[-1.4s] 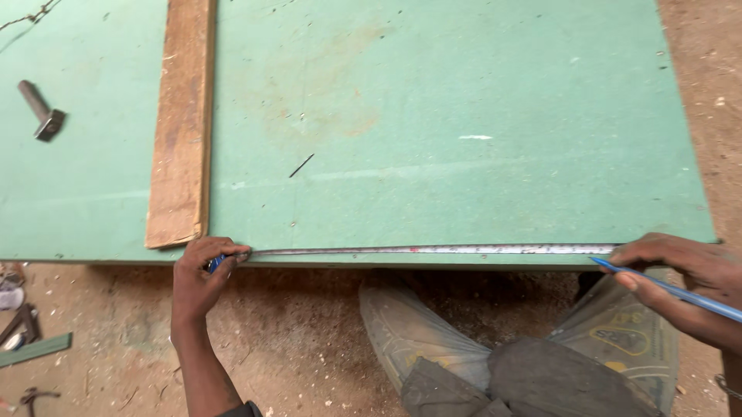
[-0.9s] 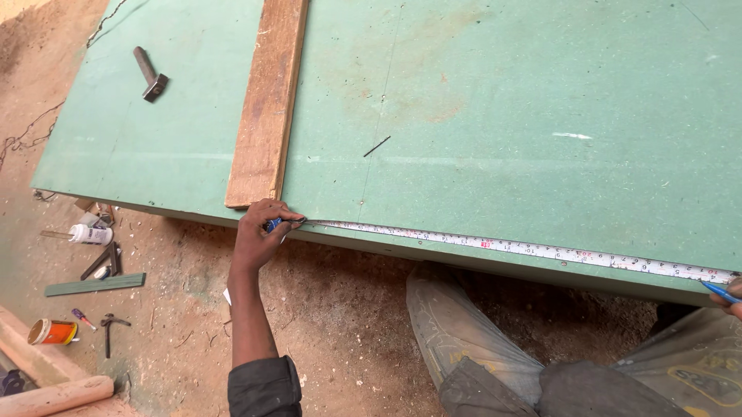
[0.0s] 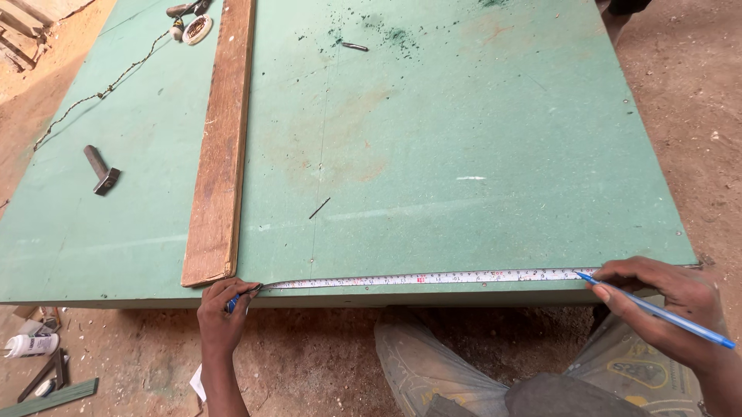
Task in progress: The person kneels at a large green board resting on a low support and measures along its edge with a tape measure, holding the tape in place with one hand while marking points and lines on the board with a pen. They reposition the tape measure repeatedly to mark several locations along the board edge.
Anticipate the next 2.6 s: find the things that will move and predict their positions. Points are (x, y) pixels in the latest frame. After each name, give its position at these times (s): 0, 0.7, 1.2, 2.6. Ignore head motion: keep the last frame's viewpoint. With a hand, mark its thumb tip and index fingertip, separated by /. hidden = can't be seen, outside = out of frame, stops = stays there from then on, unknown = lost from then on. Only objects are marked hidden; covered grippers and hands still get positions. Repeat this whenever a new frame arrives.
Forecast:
blue tape measure: (235, 302) (271, 307) (404, 338) (410, 299)
blue ballpoint pen: (656, 310) (638, 304) (631, 300) (720, 308)
left hand: (250, 294)/(252, 281) (285, 300)/(289, 290) (417, 325)/(414, 320) (433, 292)/(432, 284)
right hand: (595, 287)/(601, 275) (590, 276)/(592, 262) (596, 289)/(596, 276) (690, 291)/(665, 278)

